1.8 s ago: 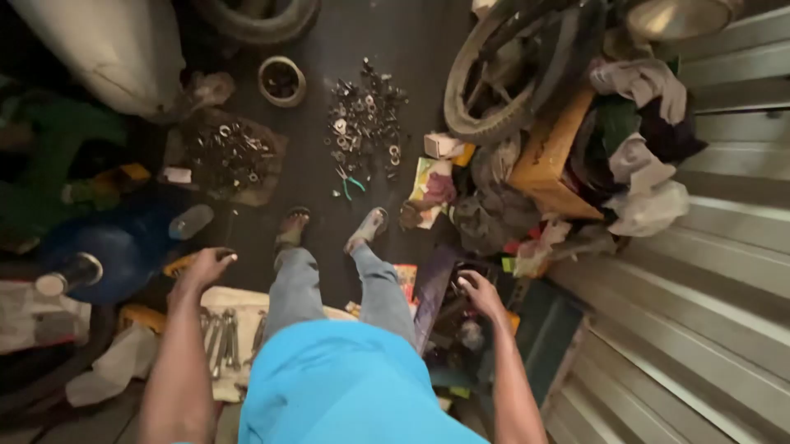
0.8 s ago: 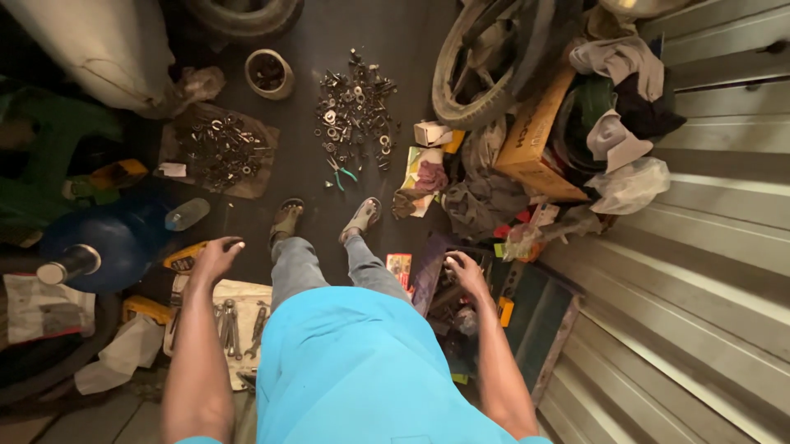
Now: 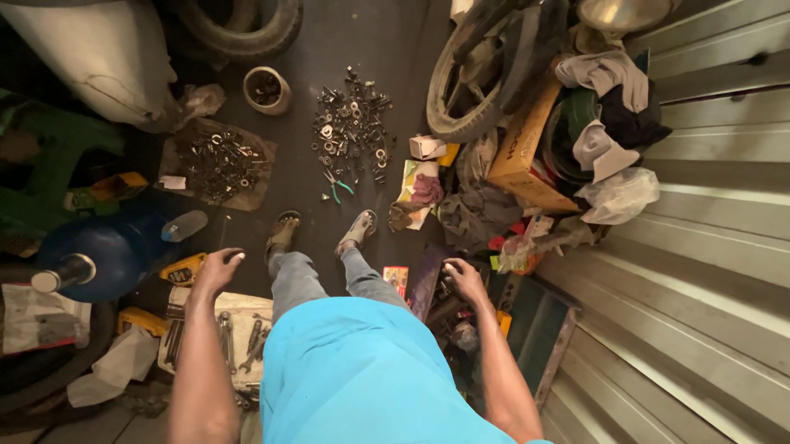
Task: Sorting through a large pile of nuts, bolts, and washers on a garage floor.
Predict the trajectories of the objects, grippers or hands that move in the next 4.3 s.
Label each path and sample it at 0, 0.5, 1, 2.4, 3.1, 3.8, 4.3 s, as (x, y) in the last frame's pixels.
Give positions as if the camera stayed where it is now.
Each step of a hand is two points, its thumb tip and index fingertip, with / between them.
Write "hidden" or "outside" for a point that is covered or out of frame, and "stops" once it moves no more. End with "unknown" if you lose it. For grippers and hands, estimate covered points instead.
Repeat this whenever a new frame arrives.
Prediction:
left hand: (244, 254)/(240, 248) (243, 254)/(240, 248) (240, 256)/(238, 250) (233, 247)/(229, 239) (306, 226)/(300, 199) (346, 223)/(344, 208) (333, 199)/(333, 184)
right hand: (446, 266)/(445, 261) (447, 265)/(444, 260) (446, 269)/(443, 264) (444, 273)/(442, 268) (412, 246)/(412, 242) (391, 181)/(395, 174) (392, 183)/(398, 174)

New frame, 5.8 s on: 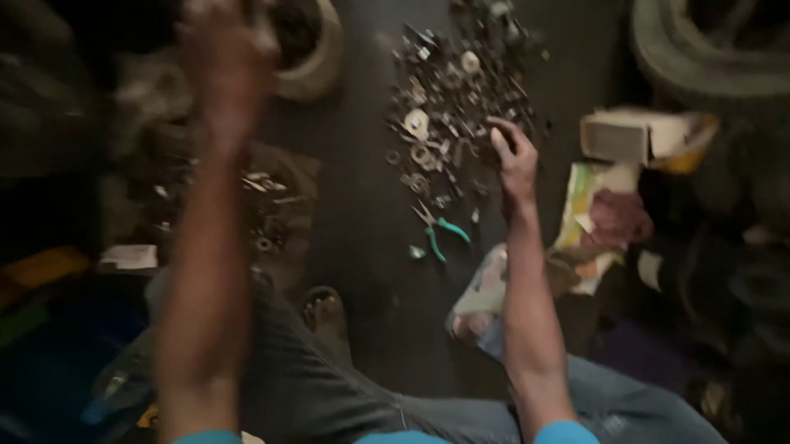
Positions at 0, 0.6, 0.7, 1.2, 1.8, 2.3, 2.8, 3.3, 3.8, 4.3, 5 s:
teal-handled needle-nose pliers: (437, 229) (437, 229) (437, 229) (444, 237) (437, 260) stops
left hand: (286, 23)/(283, 9) (392, 85)/(389, 78) (369, 95)/(367, 90) (464, 65)/(461, 61) (503, 104)/(498, 77) (525, 177)/(529, 155) (531, 119)/(528, 106) (527, 123)/(527, 112) (509, 162)/(498, 169) (508, 143)/(511, 150) (489, 126)/(505, 134)
right hand: (494, 133)/(489, 122) (483, 191)/(483, 184) (483, 193)/(486, 184) (446, 244)/(456, 231) (523, 213)/(531, 207) (537, 192)/(535, 181) (571, 213)/(561, 212) (544, 181)/(553, 179) (526, 195)/(528, 196) (503, 219)/(512, 209) (510, 161)/(510, 156)

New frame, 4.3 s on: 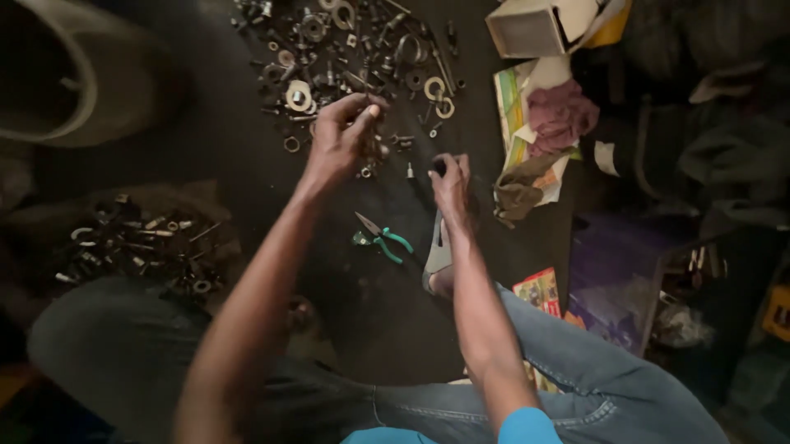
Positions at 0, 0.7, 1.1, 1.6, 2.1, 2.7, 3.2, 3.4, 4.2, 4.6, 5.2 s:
long thin steel bolt: hidden (323, 90) (298, 113) (291, 136) (335, 240) (341, 164) (478, 122) (449, 122) (361, 141) (296, 150) outside
left hand: (377, 106)/(387, 110) (319, 111)/(348, 109) (301, 139)/(317, 118) (290, 147)/(312, 132) (286, 178)/(260, 119) (263, 191)/(246, 172) (272, 159)/(260, 144) (294, 157)/(283, 136) (311, 145)/(327, 135) (294, 163)/(285, 144) outside
right hand: (431, 172)/(437, 159) (366, 142)/(365, 135) (324, 165)/(330, 151) (313, 190)/(317, 177) (359, 215)/(348, 193) (350, 138)/(349, 130) (491, 85)/(488, 84) (482, 87)/(457, 81) (382, 104)/(361, 84) (327, 121)/(309, 105) (56, 81)/(15, 35)

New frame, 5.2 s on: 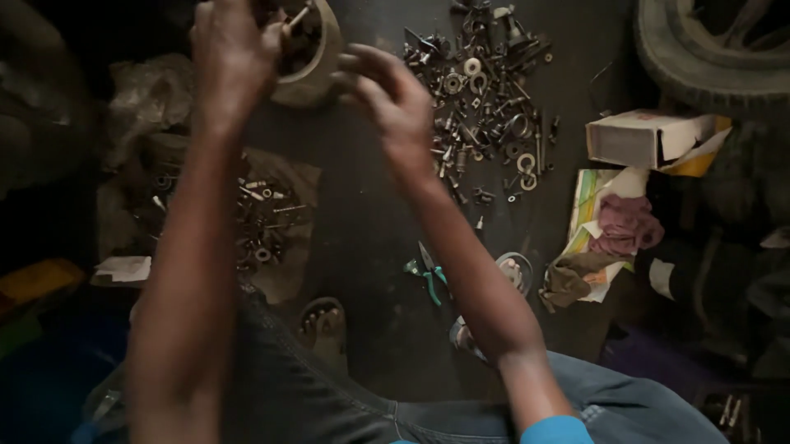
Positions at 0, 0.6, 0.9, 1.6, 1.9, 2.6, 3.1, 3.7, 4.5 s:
bunch of long metal bolts and rods: hidden hidden hidden hidden hidden (450, 157) (439, 164) (433, 159) (415, 157)
left hand: (282, 20)/outside (303, 40)/(301, 26) unknown
right hand: (372, 79)/(365, 47) (445, 92)/(447, 72) (575, 168)/(581, 157) (527, 182)/(543, 171) (531, 169)/(536, 165) (455, 177)/(461, 172) (491, 183)/(491, 178) (526, 195)/(532, 192) (478, 140)/(470, 131)

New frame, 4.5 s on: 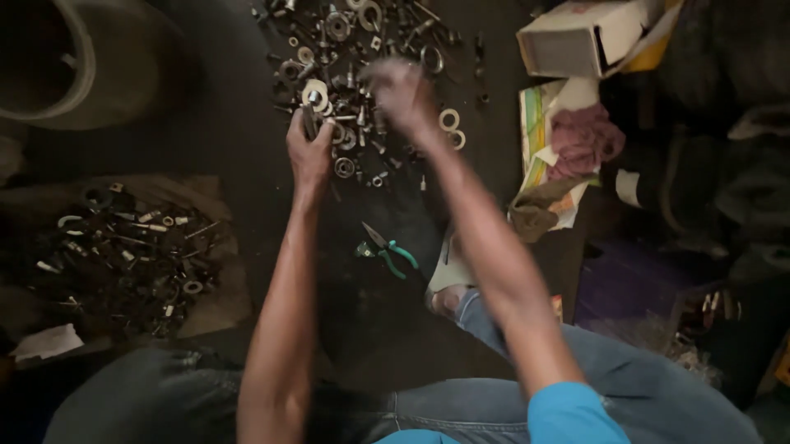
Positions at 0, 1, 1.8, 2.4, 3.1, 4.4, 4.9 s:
bunch of long metal bolts and rods: (311, 125) (350, 123) (311, 115) (318, 39) (314, 32) outside outside
left hand: (330, 122)/(323, 112) (361, 122)/(364, 120) (329, 101)/(336, 111) (333, 29)/(330, 51) (333, 27)/(332, 58) outside outside
right hand: (379, 82)/(365, 72) (478, 30)/(484, 19) (431, 33)/(432, 10) outside outside outside (40, 7)/outside

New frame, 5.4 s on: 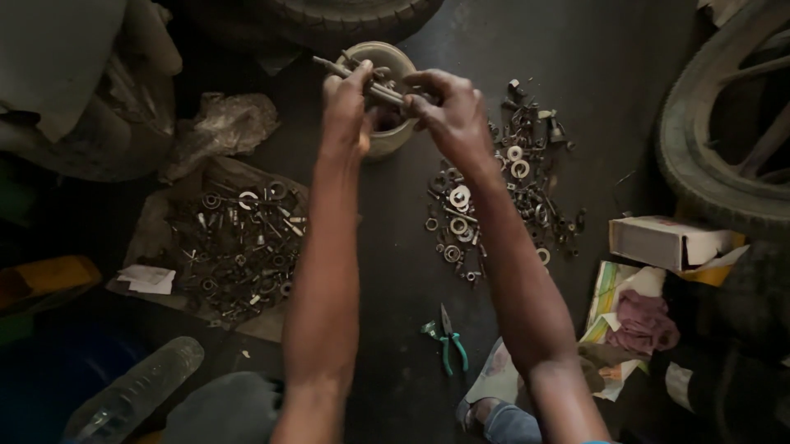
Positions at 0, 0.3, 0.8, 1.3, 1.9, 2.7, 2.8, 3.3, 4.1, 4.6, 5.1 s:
bunch of long metal bolts and rods: (368, 86) (376, 79) (380, 80) (383, 64) (387, 71) hidden hidden hidden hidden hidden hidden
left hand: (366, 63)/(372, 66) (363, 57)/(366, 64) (357, 40)/(361, 46) (369, 63)/(360, 55) (367, 71)/(360, 52) (377, 91)/(373, 56) (392, 78)/(388, 55) (519, 121)/(524, 100) (498, 156)/(504, 140) (511, 175)/(516, 168) (552, 147)/(543, 137)
right hand: (410, 97)/(407, 79) (411, 97)/(409, 73) (427, 78)/(418, 70) (411, 80)/(402, 74) (418, 87)/(416, 72) (469, 75)/(468, 61) (528, 75)/(528, 61) (546, 135)/(551, 109) (600, 150)/(620, 133) (551, 159)/(583, 133) (555, 170)/(557, 156)

